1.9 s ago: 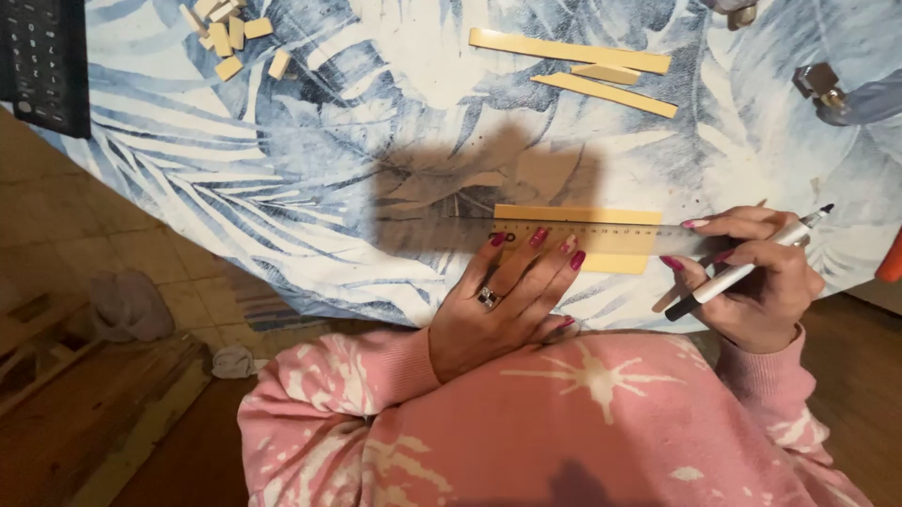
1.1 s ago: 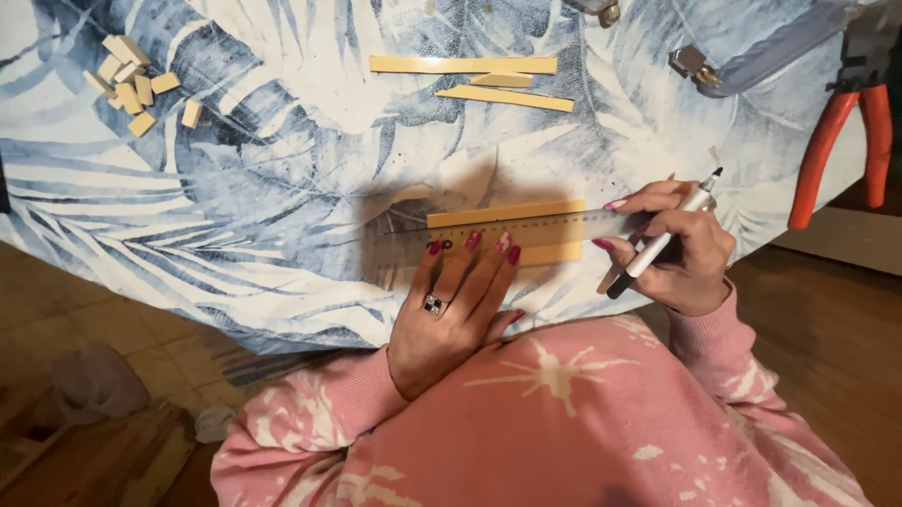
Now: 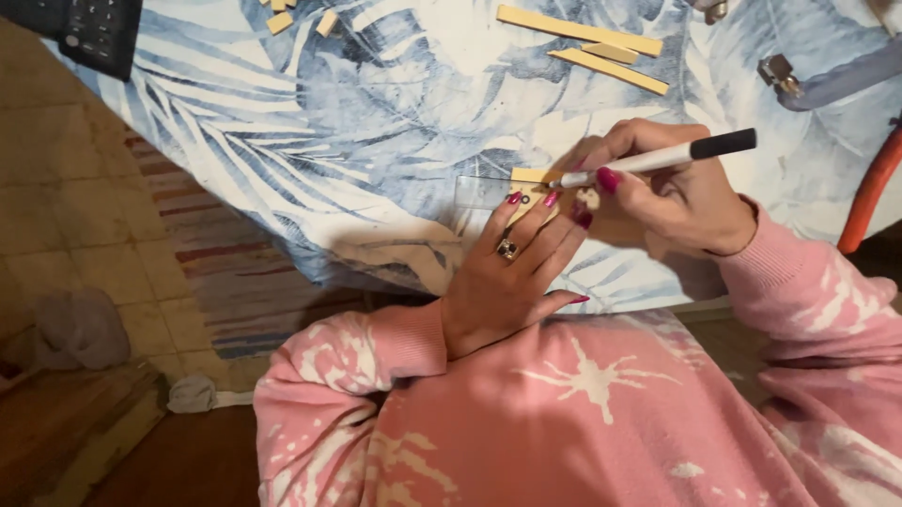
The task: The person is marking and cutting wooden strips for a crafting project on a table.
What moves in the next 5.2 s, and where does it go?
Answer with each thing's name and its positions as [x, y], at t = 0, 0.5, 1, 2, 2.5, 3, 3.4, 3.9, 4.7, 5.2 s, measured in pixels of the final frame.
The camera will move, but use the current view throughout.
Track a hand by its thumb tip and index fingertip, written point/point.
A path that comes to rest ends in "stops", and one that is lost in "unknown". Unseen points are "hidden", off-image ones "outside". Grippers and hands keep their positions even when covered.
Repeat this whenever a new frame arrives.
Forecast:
clear plastic ruler: [592, 201] [571, 195] [575, 201] [552, 196] [552, 197] [553, 198] [561, 195] [587, 194] [622, 196] [634, 198]
white marker pen: [641, 161] [598, 170] [623, 145] [584, 167] [582, 168] [585, 168] [595, 166] [628, 163] [694, 171] [745, 184]
black marker cap: [723, 144] [664, 162] [700, 135] [651, 158] [648, 161] [650, 162] [661, 158] [693, 152] [761, 162] [812, 178]
left hand: [573, 300]/[583, 226] [570, 299]/[574, 228] [569, 296]/[578, 223] [573, 291]/[572, 222] [573, 289]/[571, 219] [574, 290]/[572, 220] [569, 288]/[572, 225] [567, 286]/[581, 223] [570, 278]/[576, 224] [575, 282]/[582, 220]
right hand: [617, 176]/[599, 173] [565, 176]/[555, 166] [587, 164]/[574, 159] [551, 177]/[544, 169] [548, 177]/[542, 170] [550, 178]/[547, 171] [562, 171]/[554, 165] [595, 172]/[583, 166] [656, 182]/[641, 170] [707, 195]/[692, 183]

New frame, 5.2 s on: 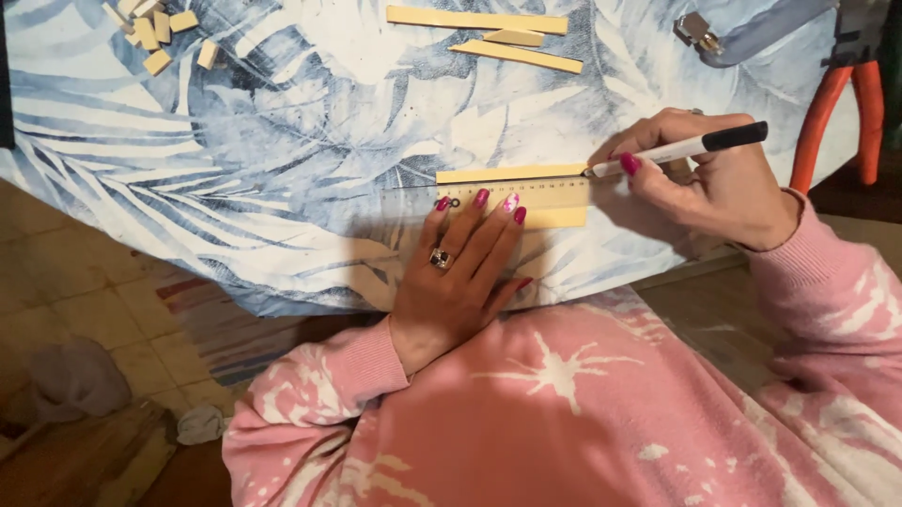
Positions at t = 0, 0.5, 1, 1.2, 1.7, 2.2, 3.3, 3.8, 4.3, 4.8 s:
clear plastic ruler: [547, 193] [552, 196] [577, 149] [723, 48] [673, 51] [719, 47] stops
yellow rectangular tile: [514, 197] [514, 197] [514, 197] [514, 197] [508, 185] [515, 167] [493, 122] stops
white marker pen: [669, 152] [703, 157] [754, 167] [840, 154] [772, 192] [648, 174] outside outside outside [721, 69]
black marker cap: [734, 137] [722, 238] [707, 231] [751, 197] [689, 224] [601, 235] outside outside [414, 46] [444, 135]
left hand: [523, 278]/[515, 216] [524, 280]/[513, 221] [470, 277]/[465, 263] [458, 255]/[421, 202] [493, 225]/[403, 134] [519, 226]/[463, 96] outside outside/[403, 9] outside/[425, 73] [433, 167]/[443, 173]
right hand: [634, 170]/[619, 159] [668, 203]/[662, 167] [671, 207]/[717, 171] [728, 174]/[809, 148] [659, 192]/[737, 176] [573, 220]/[623, 188] outside outside outside outside

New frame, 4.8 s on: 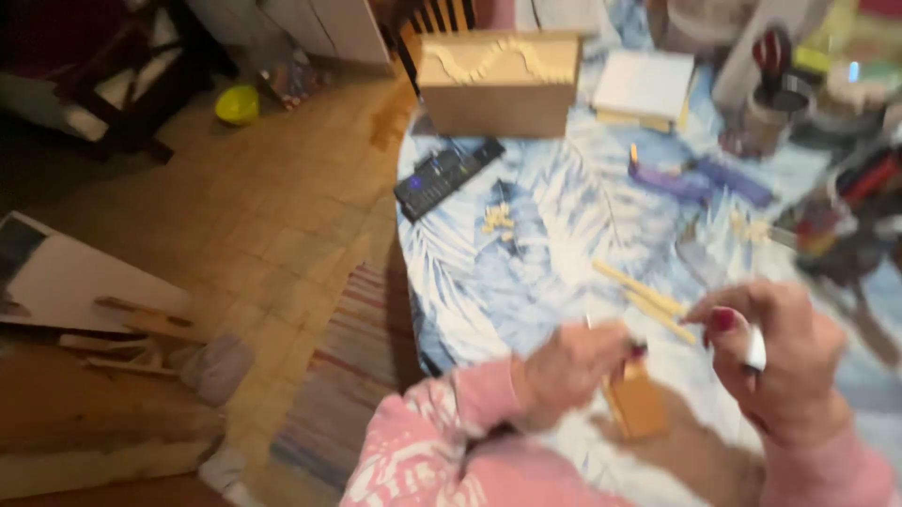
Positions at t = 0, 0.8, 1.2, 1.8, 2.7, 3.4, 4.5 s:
yellow rectangular tile: [636, 399] [636, 399] [636, 399] [636, 399] [636, 399] [636, 399] [614, 362]
white marker pen: [755, 345] [713, 304] [691, 306] [664, 325] [758, 250] stops
black marker cap: [634, 351] [600, 287] [602, 298] [592, 319] hidden [722, 219] [722, 219]
translucent grey pistol-grip glass cutter: outside outside outside outside hidden outside [703, 391]
left hand: [625, 356]/[627, 364] [616, 310]/[625, 293] [617, 322]/[618, 296] [609, 332]/[623, 310] [650, 395]/[638, 363] [641, 442]/[700, 367] [583, 386]/[609, 304]
right hand: [719, 304]/[734, 294] [716, 307]/[702, 311] [686, 320]/[671, 315] [664, 319]/[668, 327] outside outside [666, 417]/[710, 382]

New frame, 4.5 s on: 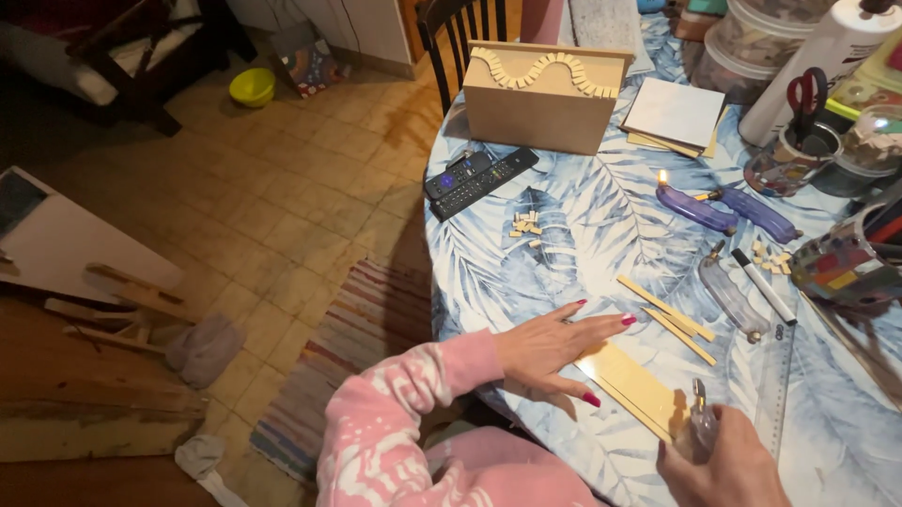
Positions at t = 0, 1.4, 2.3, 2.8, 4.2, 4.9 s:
yellow rectangular tile: [631, 389] [669, 453] stops
translucent grey pistol-grip glass cutter: [702, 422] [671, 421] [692, 418] [696, 429] [689, 425] [733, 470]
left hand: [587, 402]/[626, 326] [647, 377]/[650, 368] [656, 391]/[672, 361] [658, 400]/[681, 369] [682, 415]/[706, 353] [649, 416]/[655, 377]
right hand: [662, 443]/[711, 415] [679, 419]/[662, 397] [688, 421]/[688, 402] [710, 431]/[695, 407] [697, 430]/[680, 404] [718, 464]/[713, 443]

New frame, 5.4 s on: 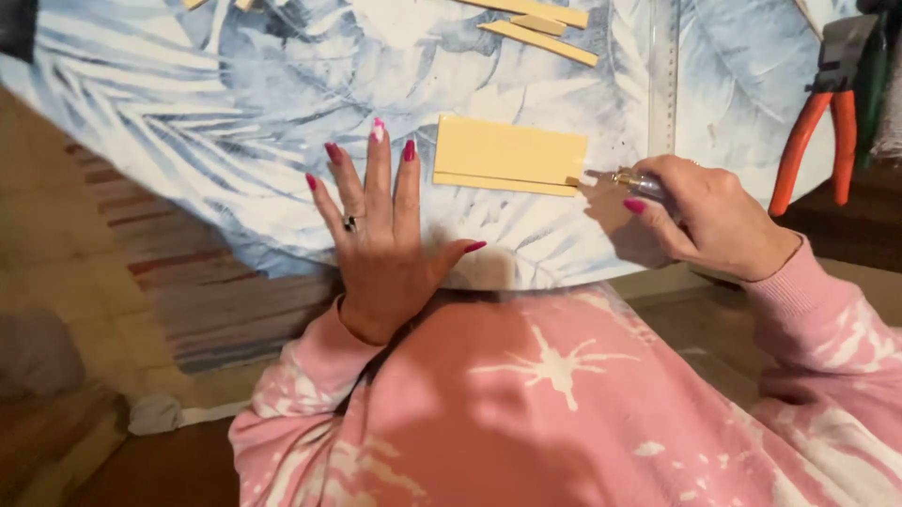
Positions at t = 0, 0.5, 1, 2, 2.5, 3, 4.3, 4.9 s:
left hand: [482, 239]/[406, 152] [475, 237]/[416, 151] [467, 231]/[414, 150] [468, 237]/[419, 162] stops
right hand: [637, 209]/[636, 170] [639, 213]/[624, 178] [627, 206]/[618, 179] [634, 207]/[623, 176] [650, 215]/[643, 186] [644, 210]/[633, 183] [662, 203]/[647, 170] [653, 207]/[648, 183]

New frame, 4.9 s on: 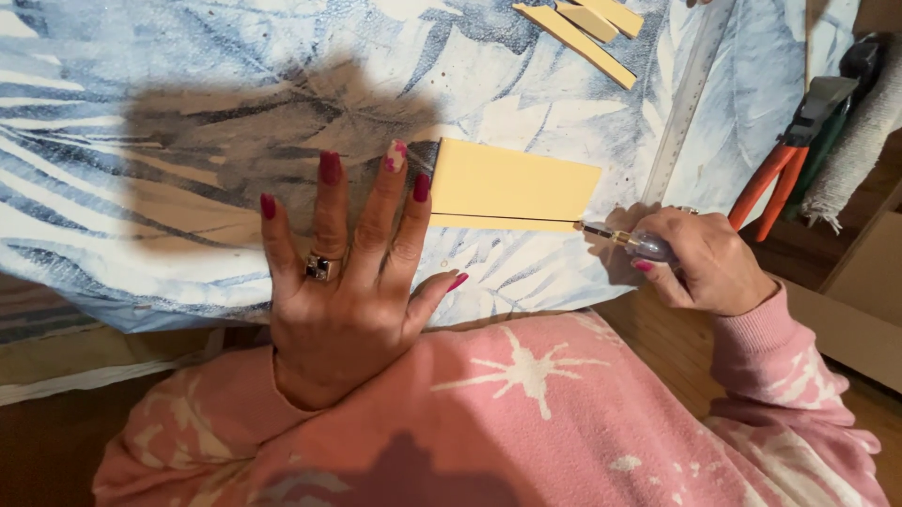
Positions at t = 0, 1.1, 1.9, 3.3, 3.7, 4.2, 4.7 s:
right hand: [644, 254]/[647, 231] [637, 254]/[646, 230] [645, 263]/[654, 231] [647, 263]/[670, 246] [654, 261]/[664, 235] [647, 263]/[662, 240] [640, 262]/[657, 240]

